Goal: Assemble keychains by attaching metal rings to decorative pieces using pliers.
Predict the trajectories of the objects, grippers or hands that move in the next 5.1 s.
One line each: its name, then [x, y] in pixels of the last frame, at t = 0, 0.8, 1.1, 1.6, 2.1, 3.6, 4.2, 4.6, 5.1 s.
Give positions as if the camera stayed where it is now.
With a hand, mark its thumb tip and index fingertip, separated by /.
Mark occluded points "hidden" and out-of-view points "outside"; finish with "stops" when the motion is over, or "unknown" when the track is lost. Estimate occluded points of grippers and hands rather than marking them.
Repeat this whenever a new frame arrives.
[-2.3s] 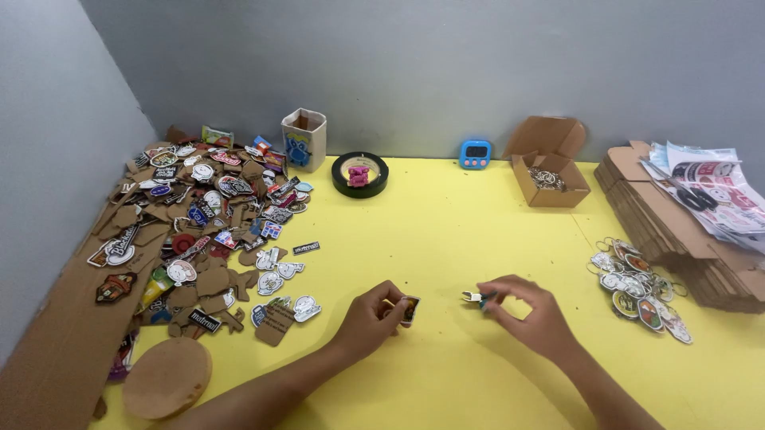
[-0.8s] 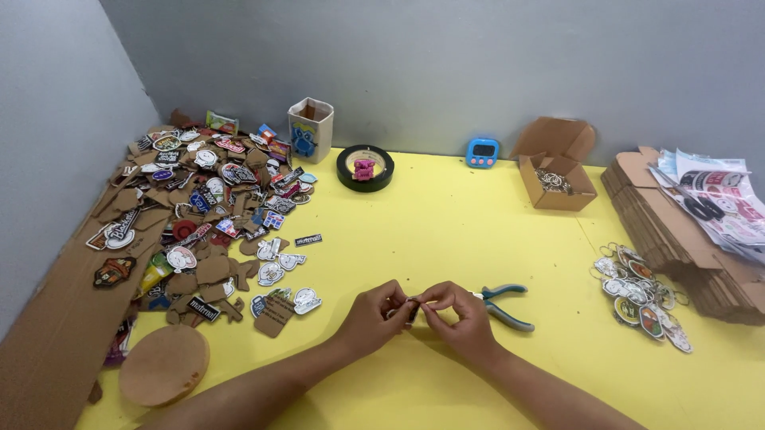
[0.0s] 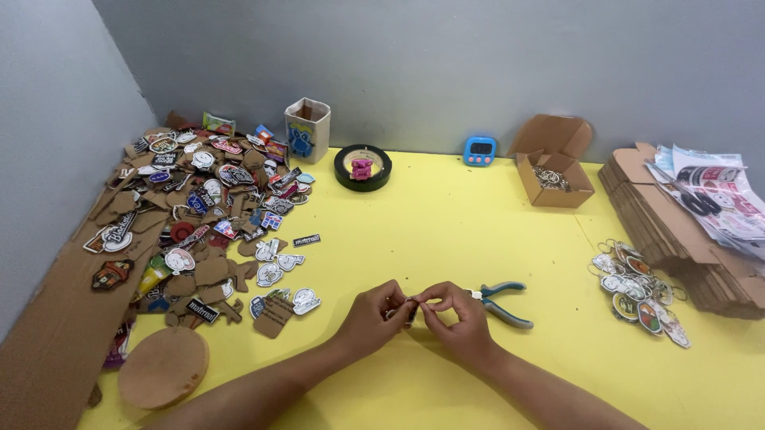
small dark printed keychain charm: [410, 311] [409, 310] [406, 309] [403, 303] [403, 298] [403, 300] [402, 301] [402, 303] [403, 296]
right hand: [425, 305]/[440, 320] [418, 310]/[425, 317] [414, 308]/[423, 317] [409, 305]/[414, 302] [415, 296]/[414, 296] [410, 299]/[413, 302] [414, 294]/[413, 295] [413, 295]/[413, 299] [418, 295]/[419, 293]

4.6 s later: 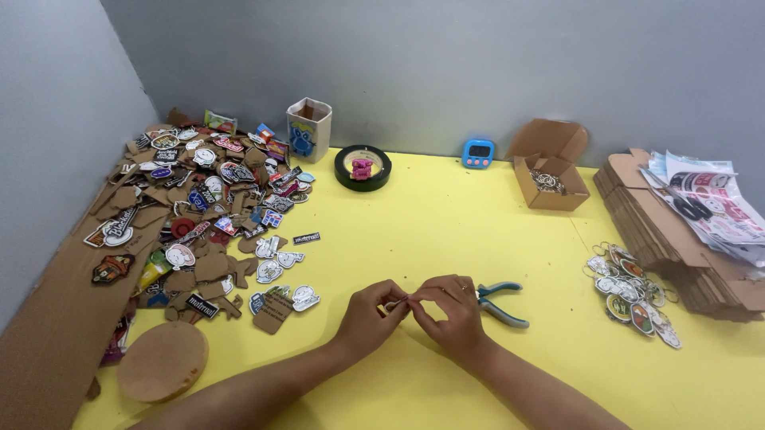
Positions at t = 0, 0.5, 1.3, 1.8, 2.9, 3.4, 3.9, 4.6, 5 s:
left hand: [408, 303]/[405, 309] [410, 295]/[401, 306] [410, 295]/[403, 306] [410, 300]/[405, 307] [411, 298]/[404, 307] [411, 299]/[406, 307] [404, 290]/[397, 298] [400, 289]/[412, 268] [398, 288]/[416, 275]
right hand: [413, 295]/[413, 299] [418, 295]/[419, 293] [417, 296]/[421, 298] [412, 303]/[418, 307] [421, 294]/[417, 293] [414, 301]/[418, 301] [428, 306]/[433, 308] [414, 314]/[416, 316] [416, 314]/[418, 314]

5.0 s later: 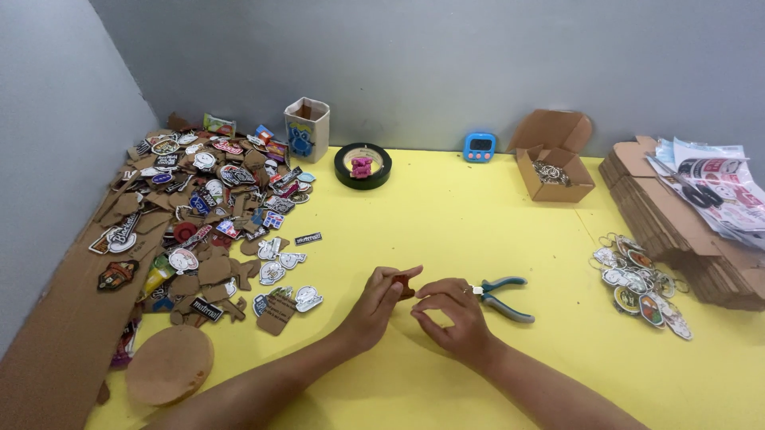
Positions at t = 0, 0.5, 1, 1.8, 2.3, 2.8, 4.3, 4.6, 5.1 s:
small dark printed keychain charm: [403, 287] [408, 294] [408, 294] [409, 295] [413, 303] [412, 298] [404, 292] stops
left hand: [397, 283]/[415, 271] [408, 291]/[408, 292] [409, 290]/[408, 292] [411, 290]/[412, 292] [415, 300]/[414, 301] [413, 297]/[413, 296] [405, 288]/[407, 287] [401, 284]/[388, 282] [403, 286]/[411, 284]
right hand: [416, 310]/[417, 310] [427, 301]/[426, 299] [427, 299]/[429, 298] [431, 296]/[430, 296] [417, 299]/[419, 299] [425, 288]/[426, 289] [421, 307]/[427, 310] [427, 304]/[428, 308] [420, 307]/[422, 306]

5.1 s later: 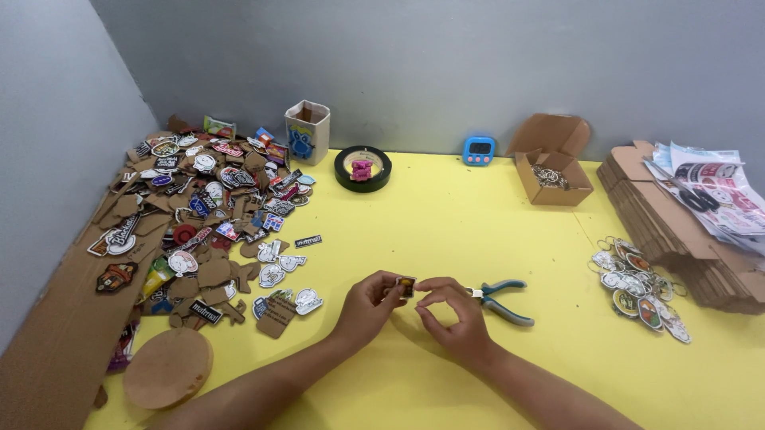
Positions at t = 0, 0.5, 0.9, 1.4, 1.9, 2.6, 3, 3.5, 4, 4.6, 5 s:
small dark printed keychain charm: [405, 287] [409, 296] [411, 297] [413, 303] [413, 299] [413, 297] [409, 295] [409, 293] [407, 299] [411, 306] [417, 312]
left hand: [402, 286]/[410, 284] [412, 296]/[410, 299] [414, 298]/[412, 302] [417, 305]/[417, 306] [416, 299]/[414, 302] [413, 298]/[413, 300] [409, 295]/[405, 300] [406, 289]/[407, 296] [403, 296]/[404, 296] [407, 302]/[402, 292] [414, 307]/[408, 311]
right hand: [420, 307]/[422, 306] [423, 300]/[430, 308] [426, 299]/[432, 304] [423, 295]/[422, 294] [427, 291]/[427, 289] [421, 299]/[426, 282] [435, 302]/[439, 303] [433, 298]/[436, 297] [509, 318]/[512, 324] [553, 278]/[545, 279] [441, 318]/[443, 320]

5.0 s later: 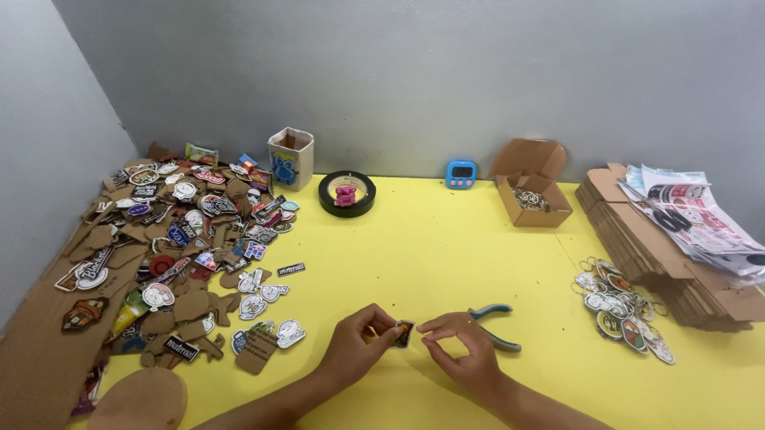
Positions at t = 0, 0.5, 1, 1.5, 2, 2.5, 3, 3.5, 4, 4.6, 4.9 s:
small dark printed keychain charm: [403, 333] [398, 334] [398, 332] [399, 335] [392, 330] [390, 324] [389, 326] [393, 328] [396, 338] [400, 331] [401, 332]
metal key ring with chain: hidden hidden hidden hidden hidden hidden hidden [528, 180] [511, 187] [441, 305] [429, 318]
left hand: [400, 328]/[394, 333] [396, 329]/[389, 335] [397, 327]/[389, 332] [397, 332]/[390, 334] [390, 326]/[382, 329] [390, 322]/[381, 326] [389, 322]/[379, 327] [390, 326]/[383, 329] [396, 328]/[397, 314] [410, 327]/[410, 315] [422, 340]/[425, 335]
right hand: [427, 338]/[428, 341] [413, 326]/[418, 334] [406, 336]/[412, 338] [513, 287]/[514, 290] [529, 189]/[527, 190] [520, 196]/[521, 204] [531, 186]/[526, 191] [532, 179]/[533, 184] [512, 185]/[510, 180] [443, 296]/[445, 296] [432, 309]/[434, 312]

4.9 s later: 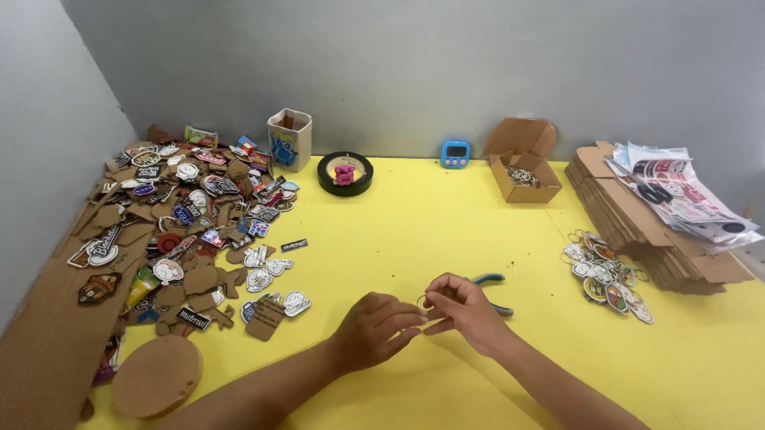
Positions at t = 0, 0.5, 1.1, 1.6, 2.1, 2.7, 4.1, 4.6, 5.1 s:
teal-handled pliers: [490, 290] [490, 290] [466, 290] [477, 290] [443, 313] stops
metal key ring with chain: [424, 303] [424, 305] [407, 309] [406, 311] [410, 310] [409, 310] stops
left hand: [418, 325]/[421, 321] [411, 320]/[415, 317] [408, 315]/[399, 300] [407, 312]/[395, 299] [407, 307]/[393, 294] [409, 309]/[394, 297] [408, 315]/[416, 328] [407, 316]/[410, 334] [408, 316]/[407, 337]
right hand: [427, 294]/[429, 298] [427, 296]/[429, 298] [455, 322]/[449, 283] [477, 302]/[475, 283] [430, 333]/[438, 307] stops

